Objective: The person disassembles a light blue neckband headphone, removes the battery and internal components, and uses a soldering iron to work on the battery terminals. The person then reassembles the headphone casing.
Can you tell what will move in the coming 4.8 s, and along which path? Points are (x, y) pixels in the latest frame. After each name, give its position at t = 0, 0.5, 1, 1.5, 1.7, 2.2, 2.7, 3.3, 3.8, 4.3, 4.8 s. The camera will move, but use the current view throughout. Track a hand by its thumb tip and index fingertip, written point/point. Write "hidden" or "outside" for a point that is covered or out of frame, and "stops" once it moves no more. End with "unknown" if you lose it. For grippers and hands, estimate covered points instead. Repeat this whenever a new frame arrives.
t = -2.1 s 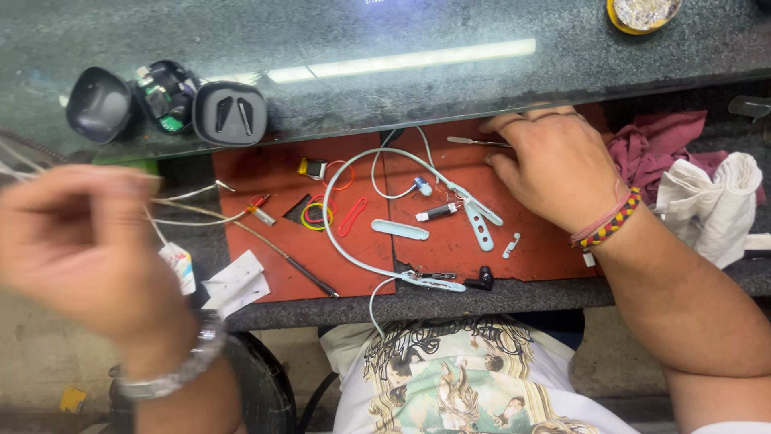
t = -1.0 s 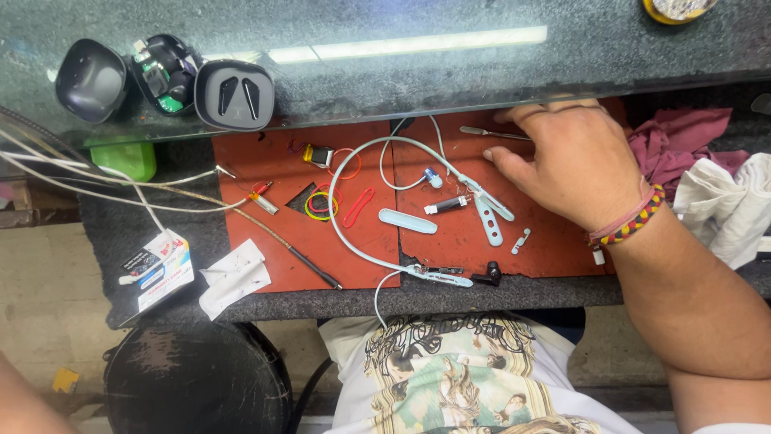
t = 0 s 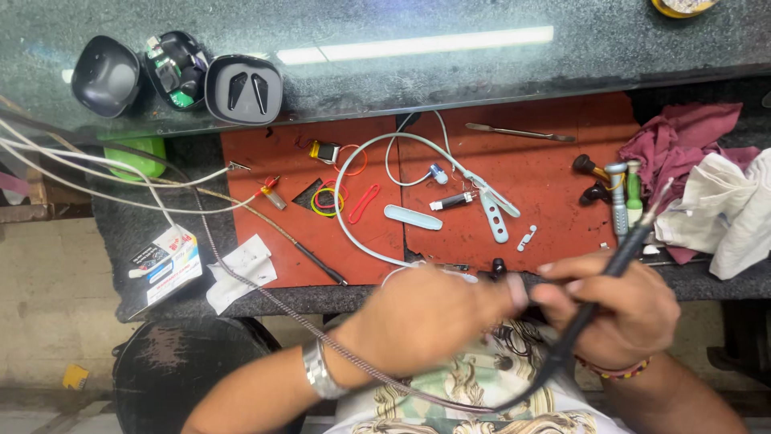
black soldering iron: (608, 277) (637, 270) (609, 296) (602, 291) (595, 294) (587, 290) (586, 292) (571, 308) (546, 308) stops
black battery with white ends: (452, 201) (457, 202) (458, 214) (455, 213) (447, 218) (454, 217) (453, 216) (446, 223) stops
left hand: (479, 308)/(506, 277) (457, 217)/(452, 197) (451, 222)/(459, 208) (447, 222)/(457, 208) (450, 230)/(456, 213) (442, 218)/(454, 216) (441, 217)/(451, 217) (448, 235)/(455, 222) stops
right hand: (534, 297)/(574, 283) (670, 351)/(638, 262) (587, 292)/(600, 278) (575, 286)/(593, 276) (568, 286)/(590, 278) (560, 277)/(582, 270) (557, 280)/(578, 273) (543, 303)/(561, 292) (517, 296)/(534, 286) (516, 290)/(533, 281) (517, 298)/(525, 284)

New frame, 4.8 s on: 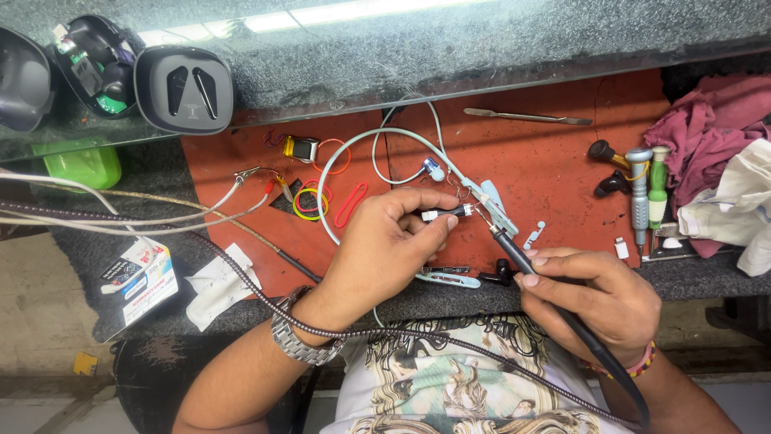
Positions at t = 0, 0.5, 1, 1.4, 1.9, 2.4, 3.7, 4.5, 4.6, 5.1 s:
black soldering iron: (551, 298) (549, 298) (548, 297) (548, 298) (551, 301) (582, 284) (574, 285) stops
right hand: (521, 285)/(530, 273) (520, 286)/(524, 280) (519, 290)/(521, 285) (517, 290)/(519, 285) (519, 290)/(522, 284) (551, 263)/(577, 259) (540, 264)/(566, 264) stops

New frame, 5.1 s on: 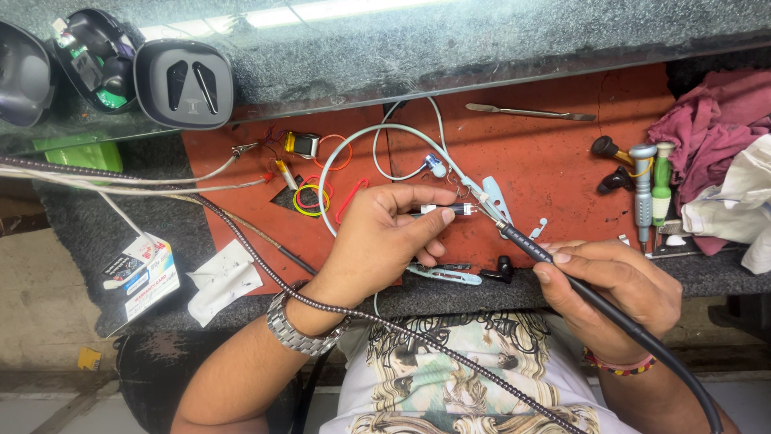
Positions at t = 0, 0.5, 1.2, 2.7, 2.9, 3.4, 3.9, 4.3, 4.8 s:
black soldering iron: (573, 281) (574, 282) (581, 292) (585, 292) (585, 291) (565, 297) (559, 295) (585, 291) hidden
black battery with white ends: (446, 209) (446, 208) (454, 207) (460, 213) (460, 213) (458, 210) (457, 211) (467, 203) hidden
left hand: (446, 217)/(451, 201) (446, 216)/(451, 200) (440, 202)/(453, 203) (456, 223)/(466, 205) (456, 223)/(466, 205) (455, 219)/(463, 204) (454, 219)/(462, 204) (467, 212)/(476, 195) (525, 120)/(530, 101)
right hand: (539, 263)/(566, 260) (542, 262)/(568, 261) (553, 277)/(579, 271) (561, 282)/(589, 274) (561, 282)/(589, 274) (536, 289)/(552, 292) (534, 292)/(546, 295) (561, 283)/(577, 286) unknown

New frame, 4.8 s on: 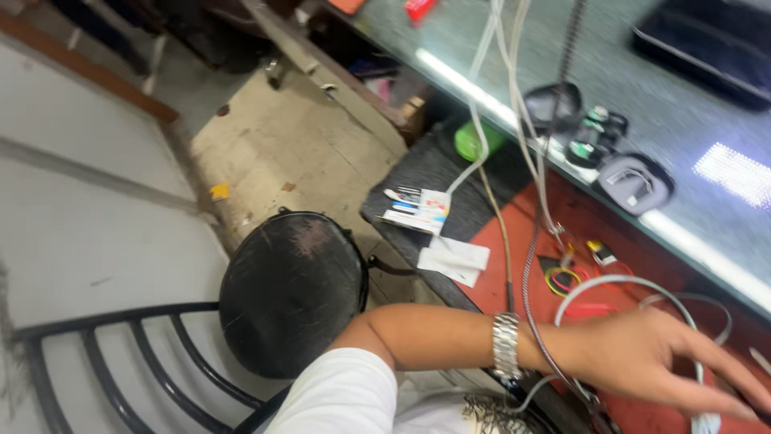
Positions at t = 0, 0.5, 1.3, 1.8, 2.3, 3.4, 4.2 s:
black battery with white ends: hidden hidden (682, 349) (660, 342) (660, 350) (673, 338) (673, 339)
left hand: (726, 411)/(744, 403) outside (676, 363)/(686, 343) (655, 356)/(667, 336) (657, 362)/(667, 344) (677, 349)/(679, 333) (677, 351)/(680, 335)

